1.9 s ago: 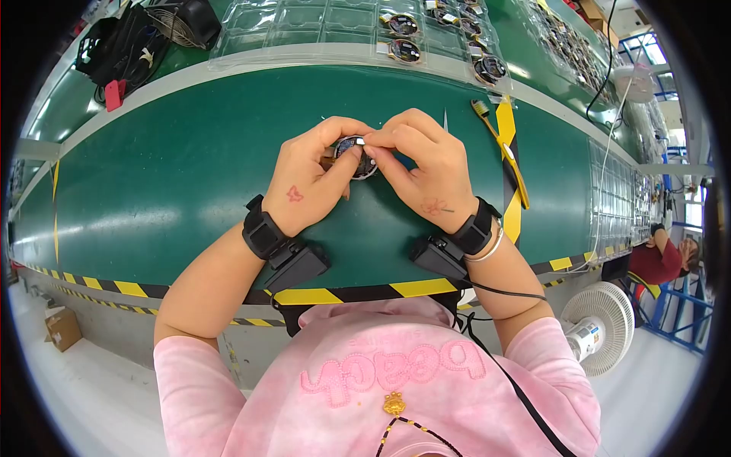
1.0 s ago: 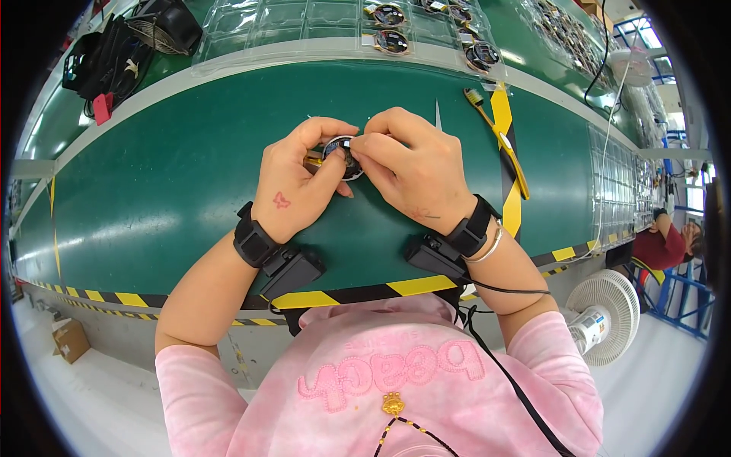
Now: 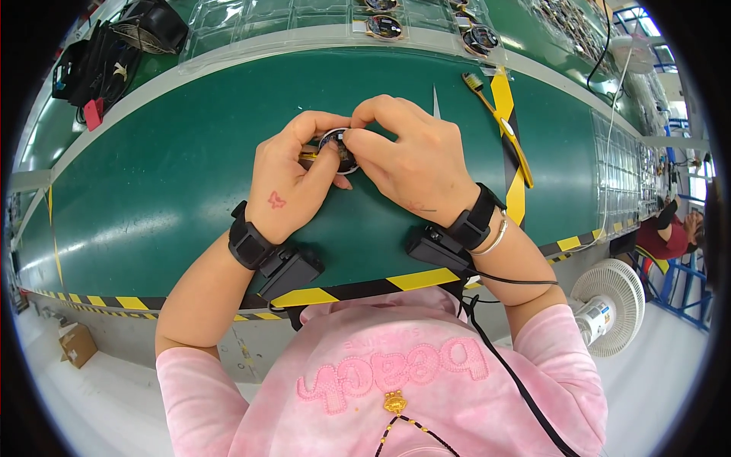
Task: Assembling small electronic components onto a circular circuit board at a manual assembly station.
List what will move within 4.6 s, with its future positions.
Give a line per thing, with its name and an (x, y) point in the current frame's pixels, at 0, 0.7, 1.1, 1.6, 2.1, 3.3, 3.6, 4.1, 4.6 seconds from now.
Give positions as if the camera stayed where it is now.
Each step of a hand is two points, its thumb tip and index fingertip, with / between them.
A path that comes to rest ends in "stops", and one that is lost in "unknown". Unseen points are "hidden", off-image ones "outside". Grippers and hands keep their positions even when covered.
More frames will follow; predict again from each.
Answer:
silver round watch case with circuit board: (338, 151) (342, 152) (338, 152) (349, 129) (354, 141) (346, 161) (342, 156) (347, 167) (353, 174)
left hand: (333, 143)/(347, 126) (337, 146)/(347, 128) (337, 143)/(346, 122) (356, 151)/(354, 99) (353, 173)/(351, 108) (363, 192)/(349, 126) (359, 181)/(335, 118) (364, 191)/(337, 132) (369, 206)/(345, 138)
right hand: (363, 146)/(361, 143) (355, 138)/(363, 126) (351, 140)/(358, 128) (379, 101)/(359, 108) (375, 111)/(358, 131) (348, 155)/(344, 155) (360, 155)/(346, 151) (354, 151)/(344, 156) (360, 157)/(355, 164)

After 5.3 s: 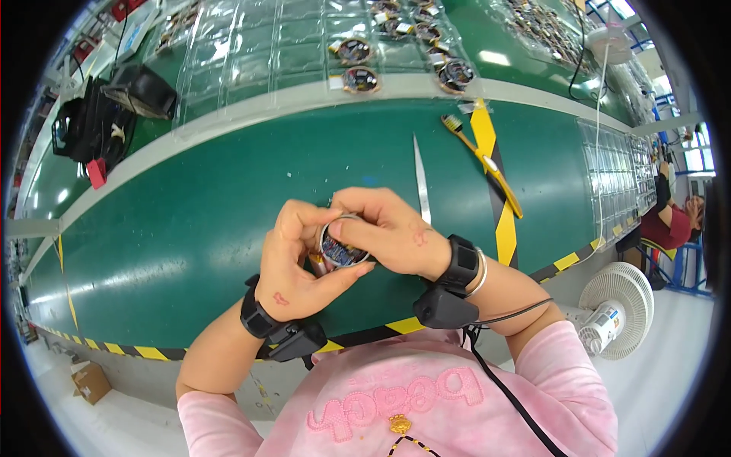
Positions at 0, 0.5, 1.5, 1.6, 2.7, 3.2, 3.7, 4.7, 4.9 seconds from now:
silver round watch case with circuit board: (345, 241) (365, 191) (397, 52) stops
gold round watch case with circuit board: outside outside outside outside outside (328, 178) (341, 221) (320, 198) (325, 204)
left hand: (366, 269)/(339, 214) (353, 247)/(340, 183) (338, 238)/(347, 209) (338, 238)/(348, 209) (333, 227)/(340, 204) (321, 213)/(283, 144) (346, 265)/(331, 181) (337, 228)/(319, 164) (345, 232)/(329, 168)
right hand: (332, 226)/(338, 236) (368, 177)/(363, 165) (400, 17)/(400, 16) (398, 12)/(397, 11) outside (342, 191)/(309, 138) (355, 242)/(336, 175) (477, 155)/(484, 147) (485, 156)/(488, 146)

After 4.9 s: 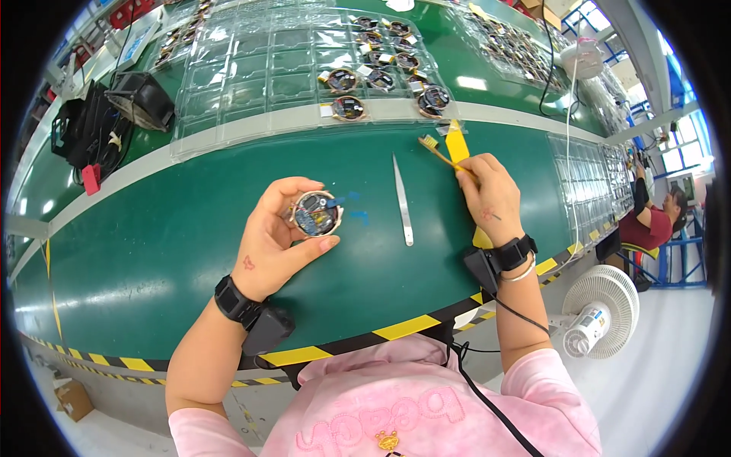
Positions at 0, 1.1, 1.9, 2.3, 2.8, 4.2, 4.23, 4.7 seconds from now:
gold round watch case with circuit board: (316, 214) (322, 218) (325, 218) (327, 221) (330, 228) (330, 223) (331, 223) (332, 245)
yellow toothbrush: (463, 171) (404, 201) (402, 197) (379, 232) (366, 293) (401, 218) (380, 230) (427, 187)
left hand: (333, 242)/(319, 183) (336, 238)/(324, 197) (337, 239)/(326, 194) (334, 241)/(326, 196) (331, 255)/(331, 200) (342, 244)/(328, 199) (342, 244)/(328, 199) (345, 282)/(337, 211)
right hand: (460, 173)/(463, 163) (412, 215)/(405, 206) (378, 220)/(380, 206) (353, 233)/(358, 223) (342, 267)/(346, 260) (403, 220)/(403, 216) (404, 220)/(404, 216) (428, 187)/(424, 192)

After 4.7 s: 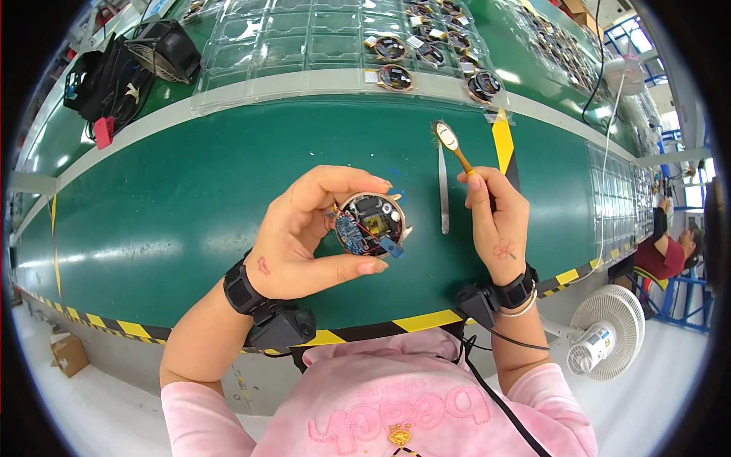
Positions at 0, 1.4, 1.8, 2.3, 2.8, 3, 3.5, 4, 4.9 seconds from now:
gold round watch case with circuit board: (370, 225) (336, 181) (345, 201) (350, 194) (344, 199) (352, 212) (351, 216) stops
yellow toothbrush: (472, 175) (517, 184) (514, 183) (509, 180) (502, 177) stops
metal tweezers: (443, 186) (443, 186) (446, 202) (486, 176) (388, 169) (391, 198) (393, 192) (395, 195) (414, 193)
left hand: (378, 268)/(382, 186) (345, 216)/(334, 142) (356, 238)/(347, 164) (356, 240)/(361, 167) (368, 235)/(371, 178) (368, 249)/(377, 192) (366, 255)/(375, 198) (369, 246)/(375, 197) (365, 255)/(373, 200)
right hand: (473, 175)/(465, 180) (512, 181)/(510, 168) (467, 188)/(455, 185) (479, 171)/(483, 164) (414, 212)/(412, 200) (389, 229)/(387, 214) (387, 226)/(386, 207) (383, 225)/(381, 207) (379, 221)/(377, 204)

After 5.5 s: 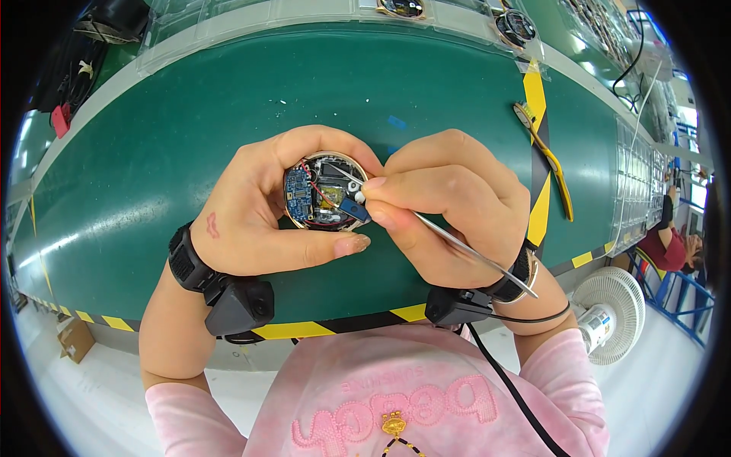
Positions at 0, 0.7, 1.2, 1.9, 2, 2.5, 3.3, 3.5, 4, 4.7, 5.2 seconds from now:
gold round watch case with circuit board: (326, 192) (322, 192) (322, 197) (319, 206) (320, 201) (331, 227) (330, 238) (327, 241) stops
metal tweezers: (432, 226) (430, 218) (437, 219) (445, 209) (444, 203) (450, 160) (426, 154) (417, 155) (408, 153) (392, 153) (409, 147)
left hand: (354, 248)/(369, 164) (354, 253)/(368, 167) (346, 260)/(367, 175) (339, 268)/(362, 179) (341, 266)/(364, 178) (341, 295)/(370, 179) (342, 323)/(371, 212) (336, 325)/(367, 218) (341, 325)/(370, 213) (327, 329)/(375, 220) (332, 325)/(372, 222)
right hand: (374, 201)/(374, 187) (368, 208)/(367, 186) (368, 214)/(367, 193) (369, 217)/(371, 195) (370, 212)/(371, 192) (366, 191)/(379, 186) (349, 187)/(375, 199) (340, 203)/(363, 201) (340, 200)/(350, 191) (351, 205)/(364, 193) (365, 194)/(371, 192)

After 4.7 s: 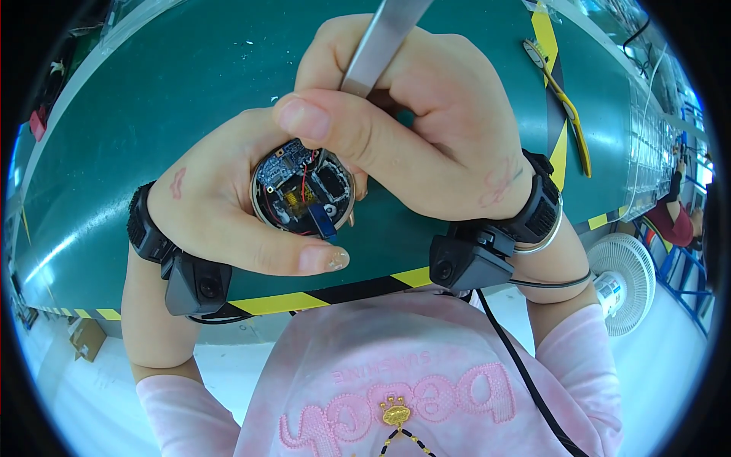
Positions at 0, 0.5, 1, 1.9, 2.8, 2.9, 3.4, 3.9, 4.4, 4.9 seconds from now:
metal tweezers: (371, 59) (394, 50) (377, 66) (378, 68) (416, 87) (417, 88) (440, 113) (443, 98) (450, 110) (459, 134)
left hand: (308, 302)/(363, 163) (314, 297)/(360, 167) (301, 300)/(359, 167) (301, 283)/(356, 160) (309, 276)/(357, 169) (307, 277)/(357, 171) (310, 282)/(352, 188) (314, 283)/(344, 194) (309, 282)/(351, 194) (305, 282)/(344, 199)
right hand: (315, 129)/(337, 118) (334, 113)/(348, 117) (311, 133)/(328, 119) (293, 117)/(331, 125) (316, 137)/(356, 146) (317, 140)/(357, 148) (334, 174)/(369, 176) (332, 157)/(356, 160) (324, 172)/(353, 163) (319, 196)/(336, 175)

